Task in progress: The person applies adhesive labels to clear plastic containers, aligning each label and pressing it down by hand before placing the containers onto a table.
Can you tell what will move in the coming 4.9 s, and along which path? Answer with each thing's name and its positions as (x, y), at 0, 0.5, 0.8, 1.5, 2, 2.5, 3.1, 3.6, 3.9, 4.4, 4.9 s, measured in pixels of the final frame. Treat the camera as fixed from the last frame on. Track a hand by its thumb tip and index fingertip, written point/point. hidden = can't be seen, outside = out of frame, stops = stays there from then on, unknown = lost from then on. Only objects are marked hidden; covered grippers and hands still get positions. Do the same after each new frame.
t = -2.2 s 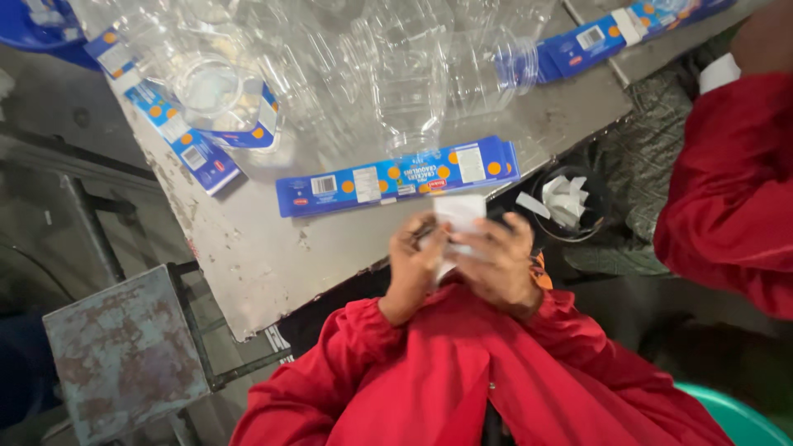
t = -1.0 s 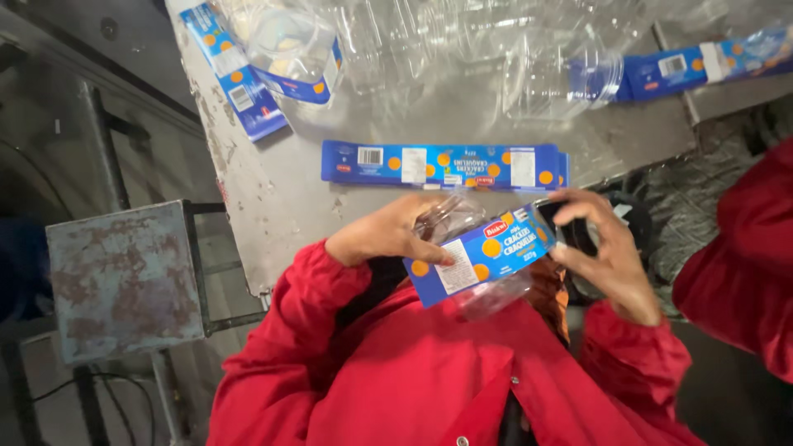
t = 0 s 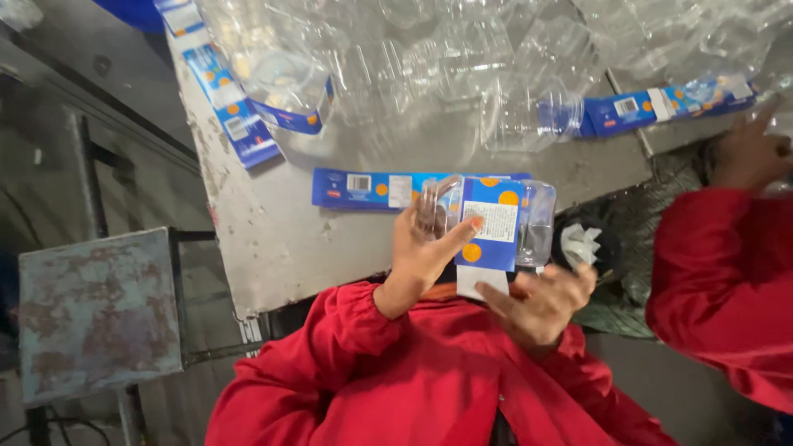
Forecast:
clear plastic jar: (488, 224) (490, 261) (493, 258) (462, 109) (455, 111) stops
blue cracker label: (491, 229) (511, 260) (516, 257) (459, 132) (452, 139) stops
blue cracker label: (403, 191) (403, 191) (403, 191) (403, 191) (435, 191) (550, 147) (478, 272) (502, 257) (514, 260) (533, 247) (496, 255)
left hand: (477, 224)/(458, 183) (489, 274)/(471, 223) (500, 285)/(488, 234) (474, 173)/(491, 143) (464, 216)/(461, 205) (474, 253)/(483, 235) (467, 257)/(475, 255) (486, 265)/(483, 263) (518, 249)/(512, 246) (531, 232)/(529, 228) (501, 236)/(496, 232)
right hand: (483, 289)/(483, 283) (514, 277)/(524, 266) (518, 267)/(531, 249) (518, 247)/(519, 230) (517, 229)/(535, 206) (592, 240)/(579, 236) (504, 242)/(493, 246) (492, 265)/(492, 250) (517, 254)/(515, 251) (529, 239)/(527, 228) (507, 238)/(504, 222)

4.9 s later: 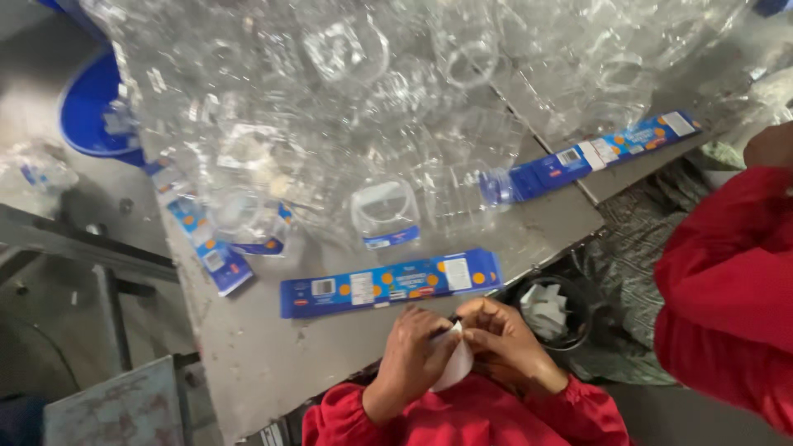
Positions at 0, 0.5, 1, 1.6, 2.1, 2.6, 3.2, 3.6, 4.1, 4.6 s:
blue cracker label: (454, 359) (416, 393) (424, 376) (426, 372) (431, 364) (428, 361) (440, 346) (387, 349) (430, 354) (426, 366)
left hand: (455, 337)/(450, 333) (411, 379)/(412, 372) (418, 364)/(411, 357) (425, 358)/(426, 355) (429, 356)/(428, 349) (425, 352)/(427, 346) (413, 347)/(408, 343) (446, 395)/(454, 373) (398, 346)/(394, 326) (423, 363)/(423, 359)
right hand: (471, 330)/(465, 314) (425, 378)/(424, 360) (450, 344)/(443, 337) (445, 346)/(443, 342) (446, 341)/(446, 334) (446, 340)/(446, 333) (441, 383)/(437, 352) (439, 382)/(443, 366) (483, 353)/(482, 351) (437, 363)/(439, 355)

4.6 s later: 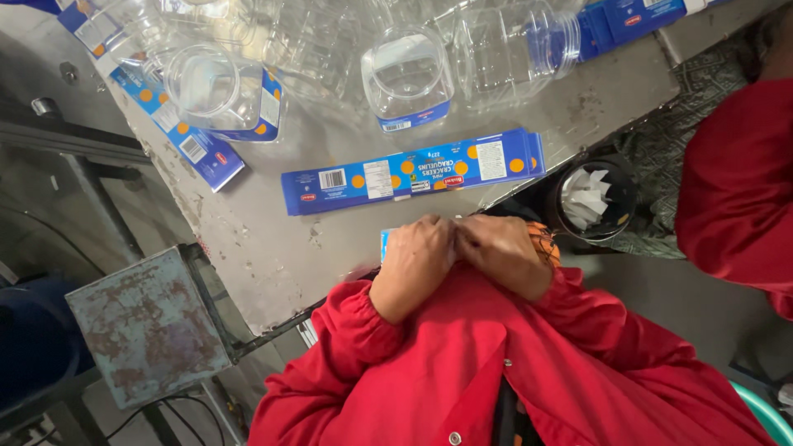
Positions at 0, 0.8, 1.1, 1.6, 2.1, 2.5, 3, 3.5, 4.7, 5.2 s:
clear plastic jar: (514, 52) (514, 52) (510, 58) (489, 171) (466, 244) (473, 241) (535, 209) (506, 185) (479, 235) (507, 53)
blue cracker label: (449, 242) (491, 176) (572, 192) (580, 203) (540, 263) (468, 253) (517, 219) (504, 193) (491, 240) (484, 90)
blue cracker label: (410, 172) (410, 172) (410, 172) (410, 172) (410, 172) (410, 172) (410, 172) (410, 172) (410, 172) (390, 173)
left hand: (445, 239)/(445, 235) (473, 161)/(475, 148) (548, 99)/(536, 21) (498, 178)/(469, 80) (462, 241)/(459, 216) (449, 250)/(470, 196) (484, 210)/(492, 162) (475, 199)/(455, 148) (473, 243)/(469, 234) (431, 192)/(429, 185)
right hand: (459, 238)/(461, 230) (506, 230)/(525, 203) (579, 200)/(578, 209) (610, 205)/(602, 198) (559, 224)/(558, 218) (554, 228)/(567, 210) (595, 209)/(585, 197) (495, 246)/(502, 250) (489, 270)/(466, 187) (507, 126)/(566, 75)

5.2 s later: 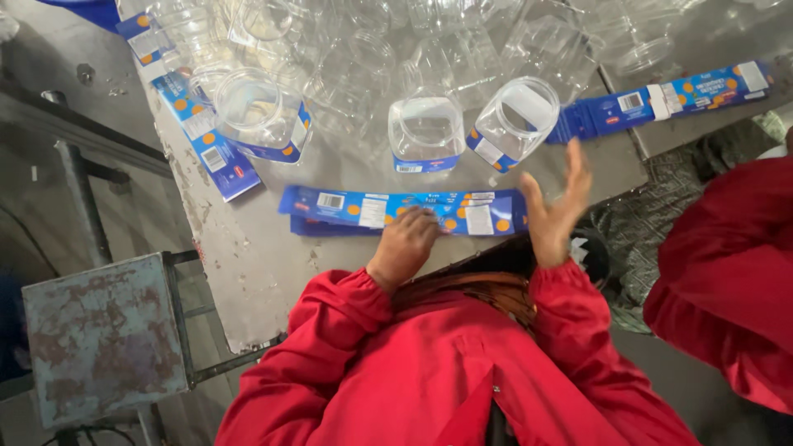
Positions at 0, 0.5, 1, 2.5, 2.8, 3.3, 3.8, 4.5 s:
blue cracker label: (403, 211) (458, 210) (495, 272) (486, 244) (483, 276) (491, 284) (465, 276) (434, 233)
left hand: (437, 234)/(437, 227) (420, 217)/(428, 191) (481, 276)/(488, 267) (459, 244)/(457, 228) (488, 292)/(496, 275) (474, 283)/(477, 261) (464, 269)/(457, 266) (422, 216)/(426, 211)
right hand: (513, 185)/(569, 150) (584, 223)/(587, 222) (497, 267)/(499, 253) (487, 265)/(480, 271) (480, 300)/(481, 289) (509, 276)/(509, 277) (473, 269)/(473, 269) (530, 271)/(548, 256)

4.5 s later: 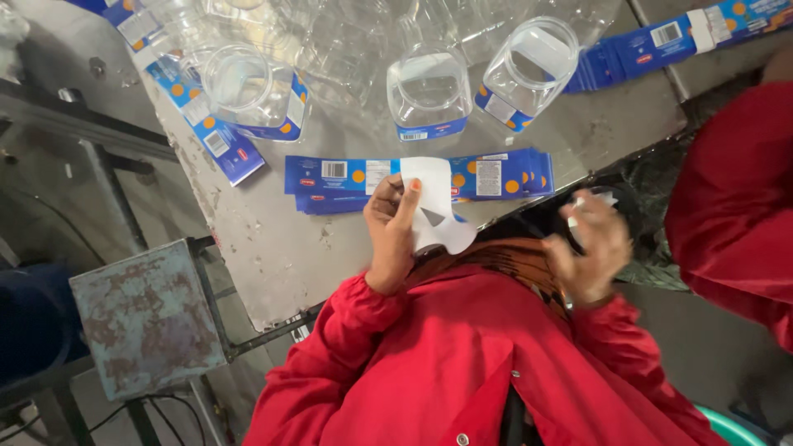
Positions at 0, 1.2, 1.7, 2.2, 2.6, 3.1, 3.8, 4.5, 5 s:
clear plastic jar: (429, 95) (429, 95) (429, 95) (429, 95) (429, 95) (429, 95) (429, 95) (429, 95) (438, 118)
clear plastic jar: (527, 73) (527, 73) (527, 73) (527, 73) (527, 73) (527, 73) (527, 73) (527, 73) (524, 50)
clear plastic jar: (344, 52) (389, 184) (443, 258) (463, 266) (517, 235) (477, 206) (479, 236) (388, 194) (278, 152)
blue cracker label: (431, 129) (431, 129) (431, 129) (431, 129) (431, 129) (431, 129) (431, 129) (431, 129) (401, 142)
blue cracker label: (431, 204) (585, 207) (565, 255) (462, 268) (502, 243) (483, 212) (500, 237) (387, 181) (294, 178)
left hand: (416, 189)/(421, 183) (407, 213)/(385, 182) (432, 250)/(425, 226) (438, 266)/(458, 222) (467, 234)/(475, 186) (455, 212)/(440, 170) (482, 254)/(460, 204) (425, 212)/(418, 188) (271, 125)/(244, 98)
right hand: (538, 234)/(555, 217) (624, 199)/(622, 190) (583, 230)/(582, 226) (543, 245)/(554, 232) (601, 230)/(566, 218) (486, 267)/(484, 269) (506, 246)/(515, 234) (507, 112)/(542, 60) (486, 72)/outside

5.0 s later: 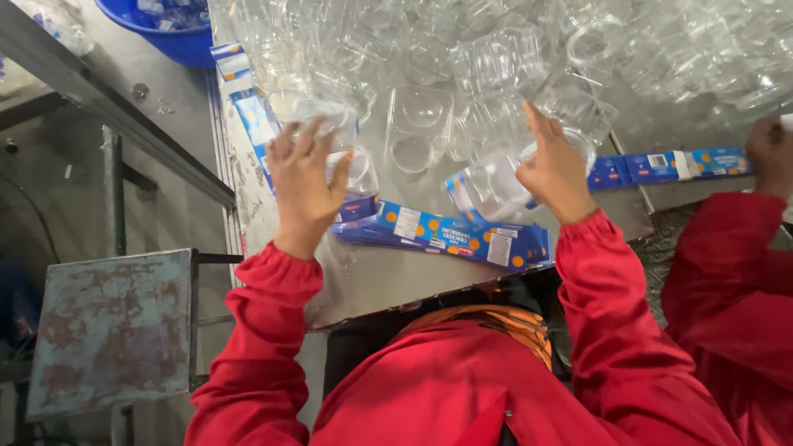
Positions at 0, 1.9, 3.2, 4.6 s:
blue cracker label: (434, 230) (447, 229) (414, 224) (487, 251)
stack of blue labels: (436, 237) (463, 232) (438, 236) (438, 236)
left hand: (352, 160)/(338, 135) (506, 257)/(520, 219) (488, 249)/(483, 237) (481, 275)/(480, 273)
right hand: (527, 164)/(529, 99) outside (509, 257)/(511, 245) (532, 273)/(525, 267)

